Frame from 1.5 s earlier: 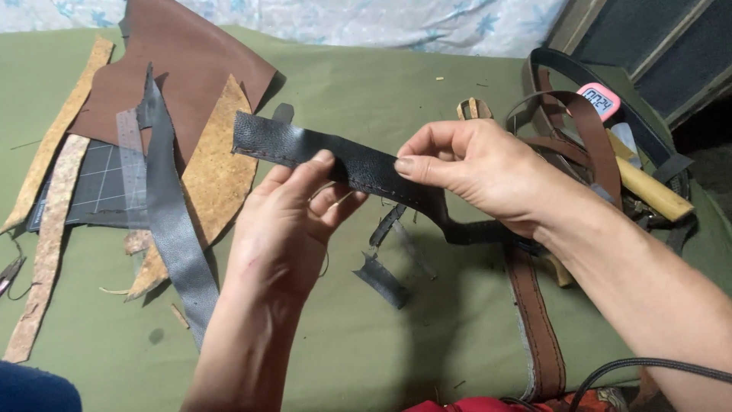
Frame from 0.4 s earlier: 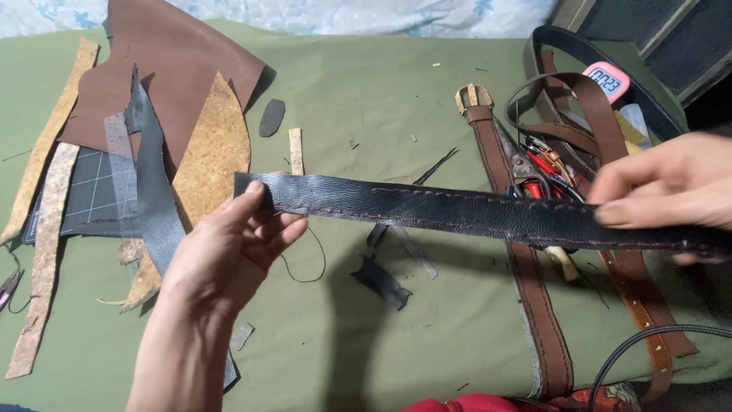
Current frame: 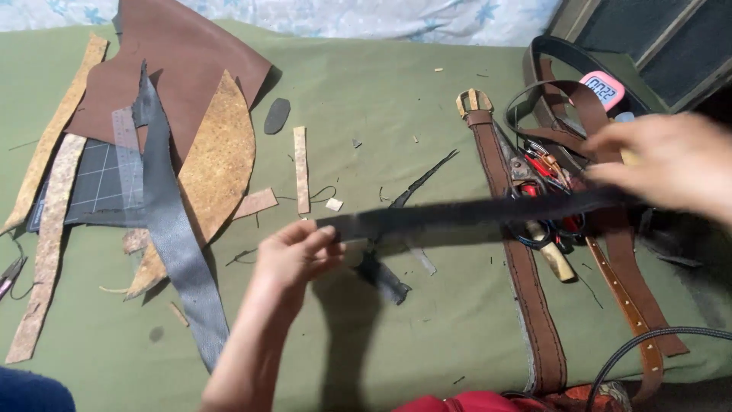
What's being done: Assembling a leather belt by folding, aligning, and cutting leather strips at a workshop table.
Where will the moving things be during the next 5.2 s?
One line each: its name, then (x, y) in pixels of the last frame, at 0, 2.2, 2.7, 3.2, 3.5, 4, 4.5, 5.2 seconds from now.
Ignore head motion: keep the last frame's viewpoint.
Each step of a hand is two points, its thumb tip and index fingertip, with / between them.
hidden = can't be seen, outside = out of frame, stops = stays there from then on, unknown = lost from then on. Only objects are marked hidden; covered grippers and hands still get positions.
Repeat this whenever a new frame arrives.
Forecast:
black stitched leather strap: (480, 214) (422, 238) (415, 232) (410, 241) (405, 249) (403, 255) (403, 259) (396, 254)
left hand: (329, 230)/(324, 230) (332, 124)/(339, 112) (317, 133)/(320, 125) (313, 163)/(318, 152) (298, 174)/(313, 166) (294, 186)/(307, 177) (292, 194)/(303, 185) (282, 180)/(295, 170)

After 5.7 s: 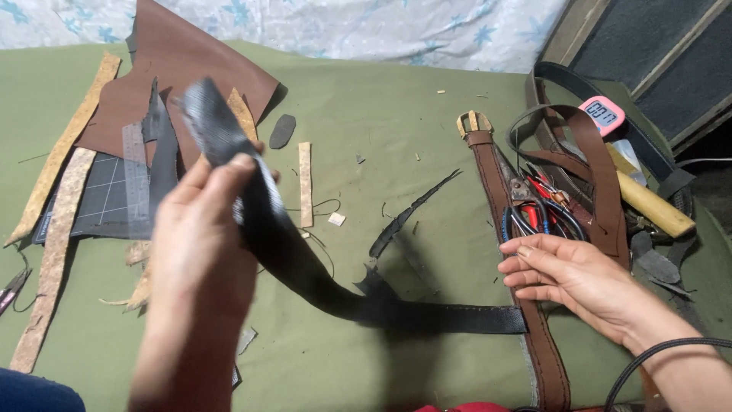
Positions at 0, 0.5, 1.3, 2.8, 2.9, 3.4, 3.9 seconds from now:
black stitched leather strap: (320, 291) (328, 289) (317, 293) (334, 293) (330, 294) (334, 290) (358, 235)
large scissors with black and blue handles: (528, 200) (528, 200) (515, 206) (540, 174) (551, 156) (623, 95) (486, 165)
left hand: (244, 162)/(261, 150) (308, 182)/(327, 179) (296, 195)/(312, 190) (317, 187)/(338, 182) (313, 190)/(333, 184) (321, 179)/(337, 173) (324, 97)/(339, 117)
right hand: (520, 247)/(502, 253) (518, 221)/(510, 218) (504, 201)/(518, 188) (526, 195)/(526, 207) (529, 186)/(524, 194) (559, 123)/(568, 118) (470, 167)/(465, 212)

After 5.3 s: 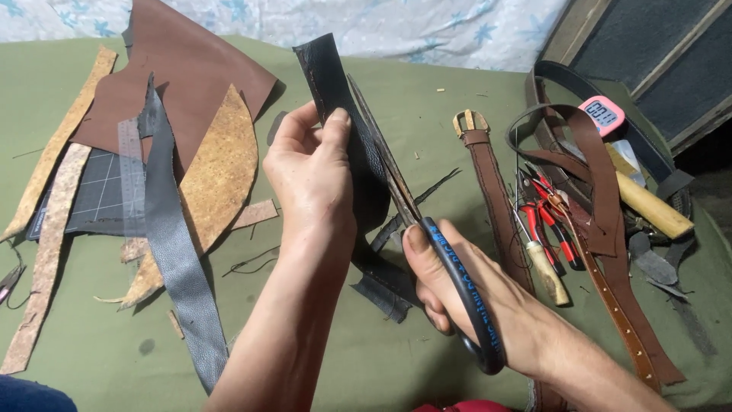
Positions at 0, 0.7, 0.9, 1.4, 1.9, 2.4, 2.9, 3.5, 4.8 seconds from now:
black stitched leather strap: (369, 212) (372, 210) (373, 210) (377, 212) (389, 213) (369, 214) (367, 220) (374, 223) (381, 231)
large scissors with black and blue handles: (419, 229) (410, 227) (410, 227) (413, 230) (432, 221) (484, 203) (564, 174) (550, 195) (552, 211)
left hand: (339, 111)/(329, 105) (340, 118)/(331, 112) (342, 123)/(336, 116) (350, 125)/(348, 119) (363, 137)/(356, 134) (342, 126)/(346, 122) (353, 147)/(355, 136) (364, 153)/(361, 141) (372, 170)/(373, 166)
right hand: (406, 231)/(420, 278) (399, 232)/(419, 286) (399, 234)/(414, 287) (405, 234)/(411, 293) (422, 219)/(424, 281) (481, 197)/(457, 254) (542, 200)/(582, 207) (535, 215)/(570, 212) (589, 174)/(619, 166)

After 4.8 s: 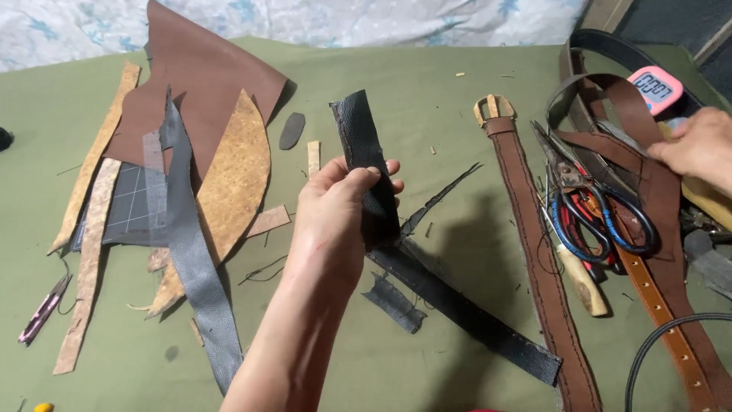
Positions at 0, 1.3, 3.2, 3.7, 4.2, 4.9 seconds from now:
black stitched leather strap: (383, 240) (399, 222) (453, 140) (429, 114) (475, 82) (430, 252)
left hand: (371, 176)/(372, 171) (411, 126)/(398, 105) (406, 194)/(416, 183) (343, 162)/(360, 157) (488, 141)/(458, 66) (421, 131)/(442, 115)
right hand: (640, 155)/(679, 144) (478, 94)/(449, 104) unknown

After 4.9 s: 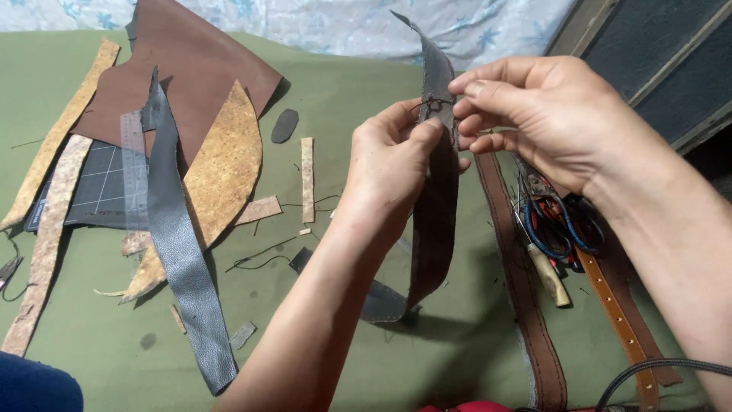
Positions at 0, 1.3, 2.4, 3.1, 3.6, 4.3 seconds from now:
black stitched leather strap: (435, 235) (465, 257) (480, 244) (478, 244) (472, 246) (461, 253)
left hand: (436, 123)/(454, 111) (460, 125)/(478, 159) (437, 155)/(435, 178) (433, 153)/(429, 174) (419, 151)/(413, 162) (399, 172)/(405, 180)
right hand: (463, 92)/(455, 90) (477, 147)/(490, 135) (474, 147)/(485, 153) (473, 149)/(485, 154) (462, 152)/(474, 156) (444, 160)/(455, 160)

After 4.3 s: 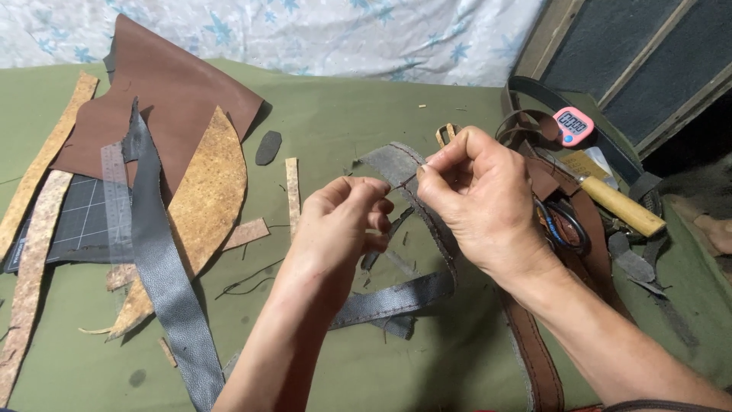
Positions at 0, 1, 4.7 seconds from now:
black stitched leather strap: (446, 261) (444, 265) (428, 263)
left hand: (380, 186)/(387, 193) (392, 193)/(374, 206) (364, 200)/(352, 211)

